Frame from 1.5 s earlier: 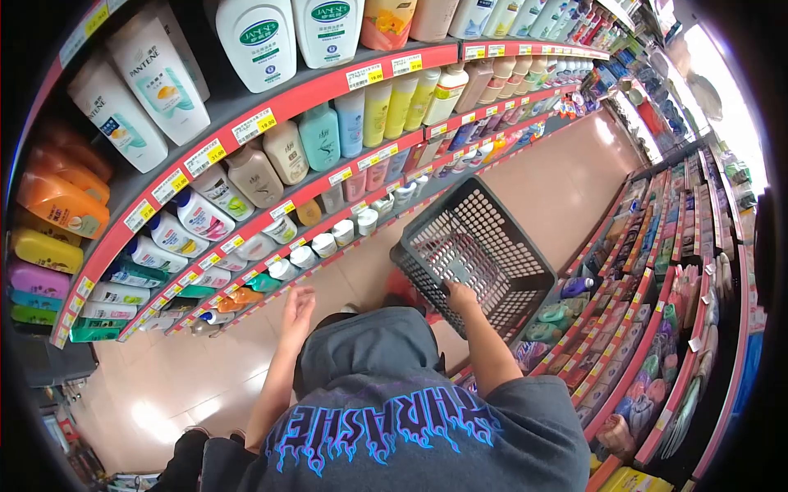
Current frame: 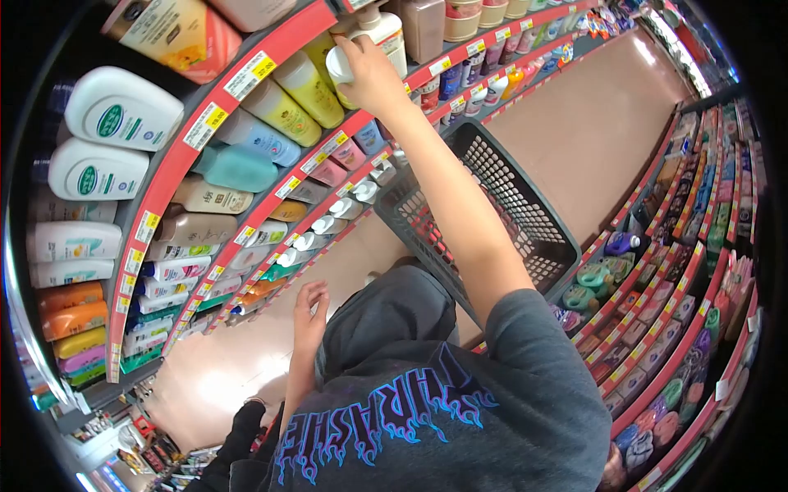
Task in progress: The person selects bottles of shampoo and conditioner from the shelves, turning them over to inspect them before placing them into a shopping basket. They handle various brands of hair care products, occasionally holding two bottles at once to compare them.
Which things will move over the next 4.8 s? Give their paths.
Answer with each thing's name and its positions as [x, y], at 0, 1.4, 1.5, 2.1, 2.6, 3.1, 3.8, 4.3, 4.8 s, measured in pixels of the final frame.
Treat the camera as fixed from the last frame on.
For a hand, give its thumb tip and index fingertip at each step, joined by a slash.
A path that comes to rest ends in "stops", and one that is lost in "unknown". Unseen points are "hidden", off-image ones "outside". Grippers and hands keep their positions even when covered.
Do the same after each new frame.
yellow bottle with white cap: [346, 74] [276, 291] [274, 293] [278, 298] [385, 234] [446, 233] [426, 228] stops
yellow bottle with white cap: [310, 90] [310, 90] [310, 90] [309, 93] [463, 198] [473, 260] [467, 253] stops
left hand: [325, 295]/[323, 284] [292, 282]/[275, 277] [291, 285]/[275, 278] [297, 292]/[282, 285] [402, 243]/[389, 225] [462, 229]/[436, 235] [416, 180]/[418, 174] [351, 209]/[353, 201] [334, 200]/[330, 192]
right hand: [343, 83]/[342, 38] [329, 184]/[340, 141] [329, 188]/[339, 145] [297, 99]/[312, 59] [451, 202]/[471, 175] [463, 243]/[478, 236] [363, 111]/[358, 84] [285, 64]/[275, 46] [288, 82]/[283, 47]

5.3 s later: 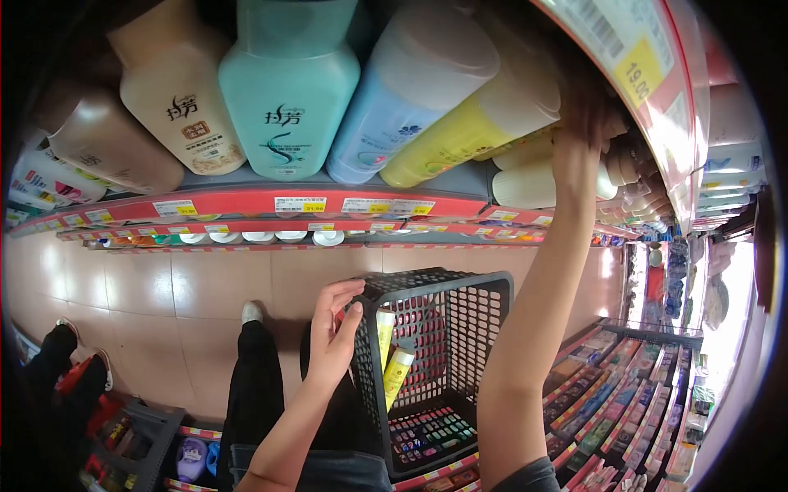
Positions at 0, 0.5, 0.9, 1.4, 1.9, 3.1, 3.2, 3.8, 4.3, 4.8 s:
yellow bottle with white cap: [468, 129] [468, 132] [515, 301] [439, 370] [425, 351] [451, 357] [443, 360] [434, 366] stops
light blue bottle with white cap: [404, 98] [404, 98] [404, 98] [404, 98] [415, 125] [435, 334] [431, 336] [399, 343] [397, 342] [393, 339]
teal shampoo bottle: [288, 98] [288, 98] [288, 98] [288, 98] [288, 98] [288, 98] [288, 98] [288, 98] [288, 98] [377, 247]
left hand: [359, 304]/[358, 285] [339, 299]/[335, 280] [352, 296]/[344, 263] [473, 159]/[518, 71] [463, 133]/[528, 73] [444, 346]/[424, 305] [437, 358]/[418, 321] [404, 320]/[405, 305] [246, 184]/[213, 132] [325, 250]/[297, 165]
right hand: [576, 86]/[570, 68] [469, 116]/[560, 75] [549, 366]/[599, 340] [431, 370]/[469, 357] [417, 349]/[442, 339] [409, 360]/[426, 347] [408, 359]/[420, 351] [383, 364]/[408, 360] [320, 177]/[373, 127] [333, 229]/[380, 191]

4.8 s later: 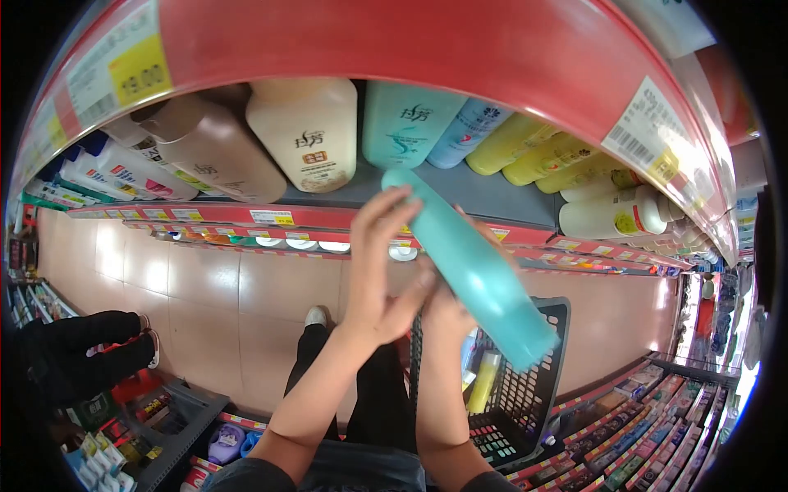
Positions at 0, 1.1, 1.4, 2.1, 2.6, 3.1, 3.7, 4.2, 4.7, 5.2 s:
teal shampoo bottle: [470, 271] [449, 370] hidden hidden hidden [449, 363] stops
teal shampoo bottle: [409, 125] [409, 125] [409, 125] [417, 124] [501, 208] [527, 383] [469, 366] [481, 358] [492, 361] [492, 361]
cream shampoo bottle: [305, 135] [305, 135] [305, 135] [305, 135] [305, 135] [305, 135] [305, 135] [305, 135] [305, 135] [295, 155]
brown shampoo bottle: [215, 150] [215, 150] [215, 150] [215, 150] [215, 150] [215, 150] [215, 150] [215, 150] [215, 150] [202, 159]
left hand: [430, 270]/[415, 201] [446, 339]/[454, 316] [390, 266]/[389, 233] [406, 189]/[361, 132] [430, 250]/[408, 188] [457, 423]/[465, 392] [431, 427]/[447, 405] [426, 425]/[445, 406] [311, 345]/[293, 310] [179, 169]/[117, 105]
right hand: [434, 253]/[474, 224] [451, 347]/[465, 340] [490, 250]/[505, 233] [382, 176]/[421, 140] [450, 245]/[472, 217] [500, 405]/[519, 392] [468, 390]/[472, 382] [458, 371]/[483, 374] [460, 309]/[497, 289] [286, 166]/[326, 89]

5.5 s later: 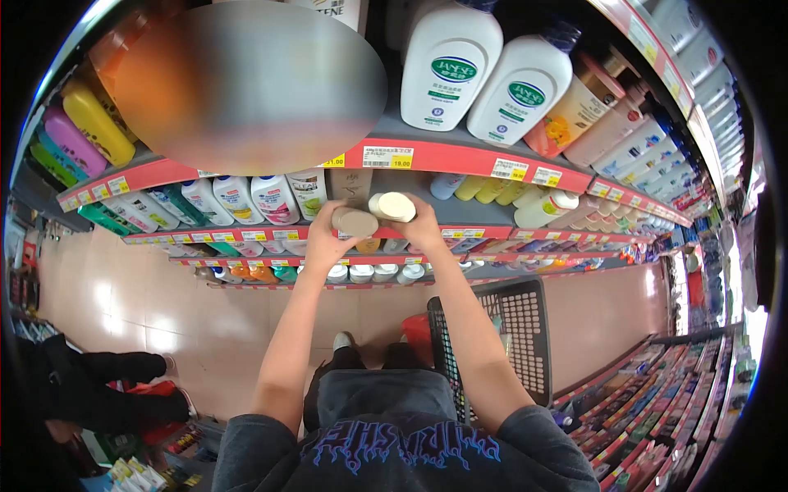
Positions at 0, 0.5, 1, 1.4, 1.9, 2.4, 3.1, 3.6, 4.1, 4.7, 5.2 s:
cream shampoo bottle: [392, 207] [452, 324] [513, 361] [478, 373] hidden hidden hidden [485, 395] hidden hidden hidden
brown shampoo bottle: [353, 223] [399, 280] [500, 346] [460, 352] [487, 323] stops
white pump bottle with pink label: [275, 198] [275, 198] [275, 198] [275, 198] [275, 198] [267, 198] [268, 235] [332, 309] [496, 345] [474, 347] [476, 340]
white bottle with green label: [309, 193] [309, 193] [309, 193] [309, 193] [309, 193] [309, 193] [303, 207] [415, 333] [520, 375] [482, 375] [487, 374]
left hand: [368, 235]/[348, 205] [421, 294]/[395, 268] [513, 338]/[498, 329] [471, 351]/[448, 347] [422, 303]/[424, 301] [261, 209]/[238, 190] [270, 241]/[260, 221] [349, 322]/[338, 297] [504, 345]/[497, 335] [468, 352]/[469, 338] [415, 349]/[416, 338]
right hand: [385, 222]/[390, 198] [440, 336]/[452, 317] [505, 369]/[519, 362] [469, 380]/[482, 378] [495, 325]/[518, 322] [323, 202]/[344, 166] [297, 228]/[308, 193] [401, 340]/[419, 314] [519, 374]/[534, 369] [481, 375]/[489, 371] [468, 377]/[469, 380]

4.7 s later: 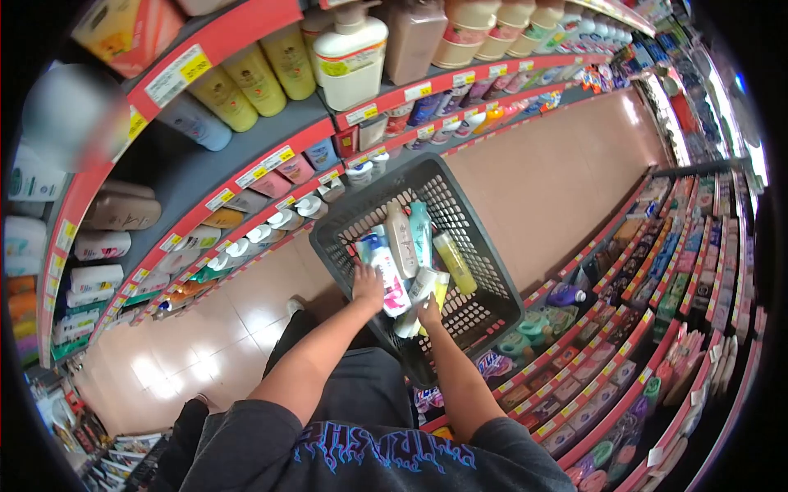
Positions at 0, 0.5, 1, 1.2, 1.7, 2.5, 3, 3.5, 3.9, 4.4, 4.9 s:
white bottle with green label: [416, 301] [413, 305] [313, 379] hidden hidden hidden hidden hidden hidden hidden hidden
white pump bottle with blue label: [87, 295] [87, 295] [87, 295] [87, 295] [86, 296] [141, 357] [261, 340] [383, 286] [390, 296] [419, 326] hidden
white pump bottle with yellow label: [96, 278] [96, 278] [96, 278] [96, 278] [97, 279] [164, 342] [390, 322] [417, 308] [427, 300] [444, 299] hidden
left hand: [378, 285]/[374, 266] [286, 322]/[282, 309] [177, 362]/[173, 357] [107, 347]/[96, 340] [82, 307]/[63, 302] [128, 375]/[114, 368] [253, 381]/[229, 362] [398, 294]/[379, 272] [387, 302]/[382, 282] [262, 313]/[257, 312] [244, 420]/[248, 421]
right hand: [416, 302]/[430, 290] [396, 312]/[404, 313] [185, 294]/[190, 276] [108, 307]/[97, 278] [87, 301]/[74, 268] [149, 369]/[136, 346] [371, 346]/[387, 328] [407, 305]/[429, 291] [416, 295]/[441, 282] [408, 314]/[425, 307] [299, 323]/[307, 300]

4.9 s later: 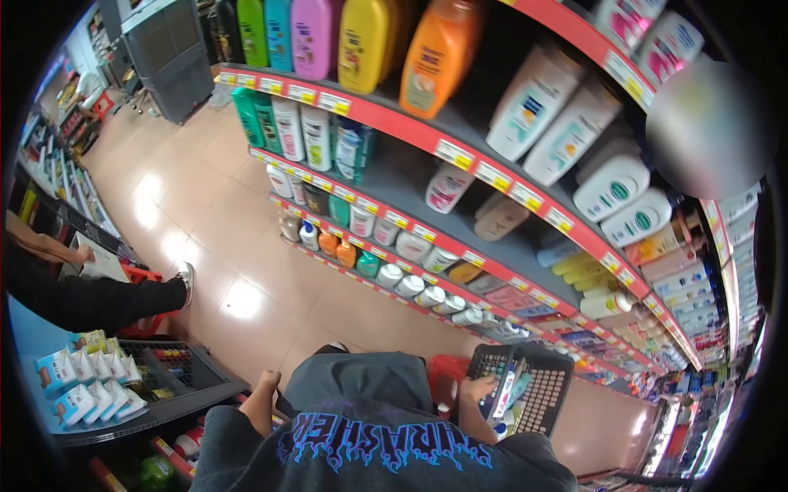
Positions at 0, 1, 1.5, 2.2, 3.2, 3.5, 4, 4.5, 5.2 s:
white bottle with lime label: [316, 138] [315, 139] [315, 161] [267, 186] [232, 185] [234, 191] [230, 187] [214, 186] [185, 196]
dark teal bottle with blue pump: [348, 151] [353, 156] [337, 175] [291, 175] [251, 183] [253, 189] [247, 184] [231, 184] [199, 188]
dark teal bottle with blue pump: hidden hidden [341, 140] hidden [347, 145] [357, 153] [315, 166] [263, 198] [212, 179]
left hand: [279, 374]/[275, 376] [319, 139]/[296, 116] [310, 158]/[311, 134] [256, 149]/[275, 158] [216, 150]/[256, 155] [217, 158]/[254, 160] [213, 155]/[249, 158] [197, 154]/[234, 160] [167, 168]/[201, 161]
right hand: [470, 378]/[495, 373] [340, 156]/[369, 139] [325, 172]/[339, 153] [280, 144]/[307, 144] [341, 133]/[377, 127] [347, 147]/[377, 140] [309, 157]/[325, 155] [262, 176]/[282, 182] [252, 113]/[266, 89]

